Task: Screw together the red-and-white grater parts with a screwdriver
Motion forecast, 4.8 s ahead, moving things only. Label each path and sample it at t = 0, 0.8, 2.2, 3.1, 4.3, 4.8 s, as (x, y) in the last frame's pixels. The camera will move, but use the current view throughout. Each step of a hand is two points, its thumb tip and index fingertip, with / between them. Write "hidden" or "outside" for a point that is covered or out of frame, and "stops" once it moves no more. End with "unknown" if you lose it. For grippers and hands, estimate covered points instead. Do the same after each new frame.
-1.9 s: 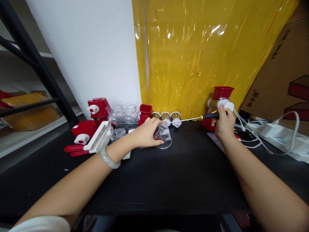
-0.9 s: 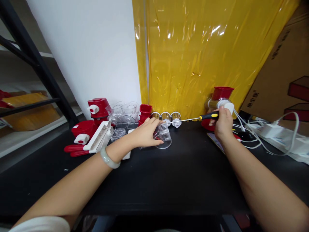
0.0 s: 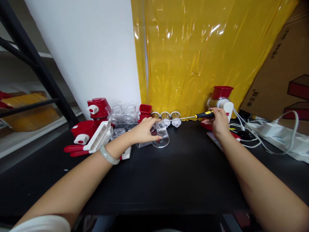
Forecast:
right hand: (213, 109)/(211, 109) (212, 106)/(211, 113) (214, 108)/(210, 110) (215, 106)/(212, 111) (214, 110)/(211, 109) (224, 107)/(212, 111)

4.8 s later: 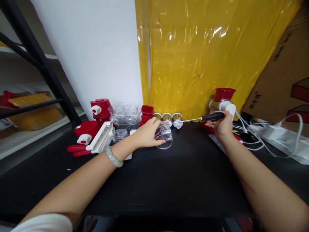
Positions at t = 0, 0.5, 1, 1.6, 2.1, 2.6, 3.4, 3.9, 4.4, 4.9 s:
right hand: (226, 109)/(214, 112) (216, 109)/(214, 110) (217, 111)/(211, 111) (212, 113)/(211, 112) (218, 112)/(212, 114) (214, 116)/(210, 112) (214, 115)/(209, 116) (211, 115)/(208, 115) (216, 113)/(209, 116) (211, 117)/(207, 116)

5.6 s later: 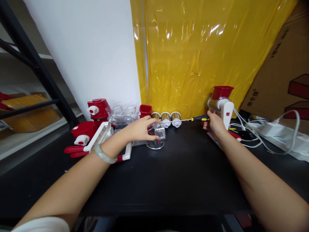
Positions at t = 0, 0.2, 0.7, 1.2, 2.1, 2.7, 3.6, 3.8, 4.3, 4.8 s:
black and yellow screwdriver: (192, 119) (191, 120) (190, 120) (188, 120) (188, 120) (187, 122) (185, 123) (185, 123) (188, 122) (194, 119)
clear plastic grater housing: (154, 135) (154, 135) (152, 135) (150, 136) (149, 136) (149, 137) (147, 137) (147, 137) (149, 137) (156, 136)
left hand: (158, 138)/(161, 122) (158, 139)/(160, 122) (156, 139)/(158, 123) (154, 139)/(156, 122) (155, 139)/(156, 122) (153, 139)/(156, 122) (152, 141)/(154, 124) (152, 142)/(153, 125) (155, 141)/(154, 126) (162, 141)/(161, 123)
right hand: (206, 112)/(206, 116) (207, 114)/(205, 116) (204, 116)/(201, 115) (202, 116)/(200, 115) (200, 114)/(200, 119) (202, 119)/(197, 118) (198, 119)/(197, 123) (198, 119)/(196, 123) (201, 119)/(198, 119) (210, 113)/(206, 116)

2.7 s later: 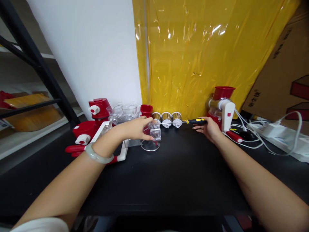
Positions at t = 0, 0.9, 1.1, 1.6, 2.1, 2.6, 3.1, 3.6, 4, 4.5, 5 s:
black and yellow screwdriver: (187, 122) (186, 123) (185, 123) (188, 122) (195, 120) stops
clear plastic grater housing: (150, 137) (148, 137) (148, 137) (150, 137) (157, 136) (158, 136) stops
left hand: (154, 139)/(156, 122) (153, 141)/(154, 124) (153, 141)/(154, 125) (156, 141)/(155, 126) (162, 141)/(162, 123) stops
right hand: (203, 119)/(198, 118) (199, 119)/(197, 123) (199, 119)/(197, 123) (202, 119)/(199, 119) (211, 114)/(207, 116) (212, 113)/(208, 116) (212, 114)/(208, 115) (213, 118)/(208, 114) (212, 112)/(209, 113) (215, 113)/(208, 114) (212, 110)/(209, 115)

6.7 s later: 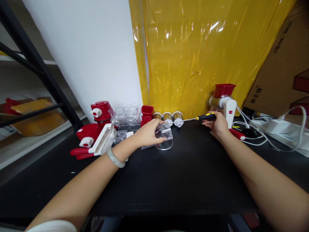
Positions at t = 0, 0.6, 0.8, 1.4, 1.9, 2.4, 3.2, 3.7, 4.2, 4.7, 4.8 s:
right hand: (212, 114)/(208, 113) (214, 107)/(212, 115) (214, 107)/(211, 114) (214, 111)/(209, 111) (215, 108)/(211, 114) (216, 106)/(213, 116) (215, 108)/(212, 111) (217, 107)/(212, 112) (214, 113)/(212, 111) (215, 107)/(213, 114) (215, 107)/(212, 114)

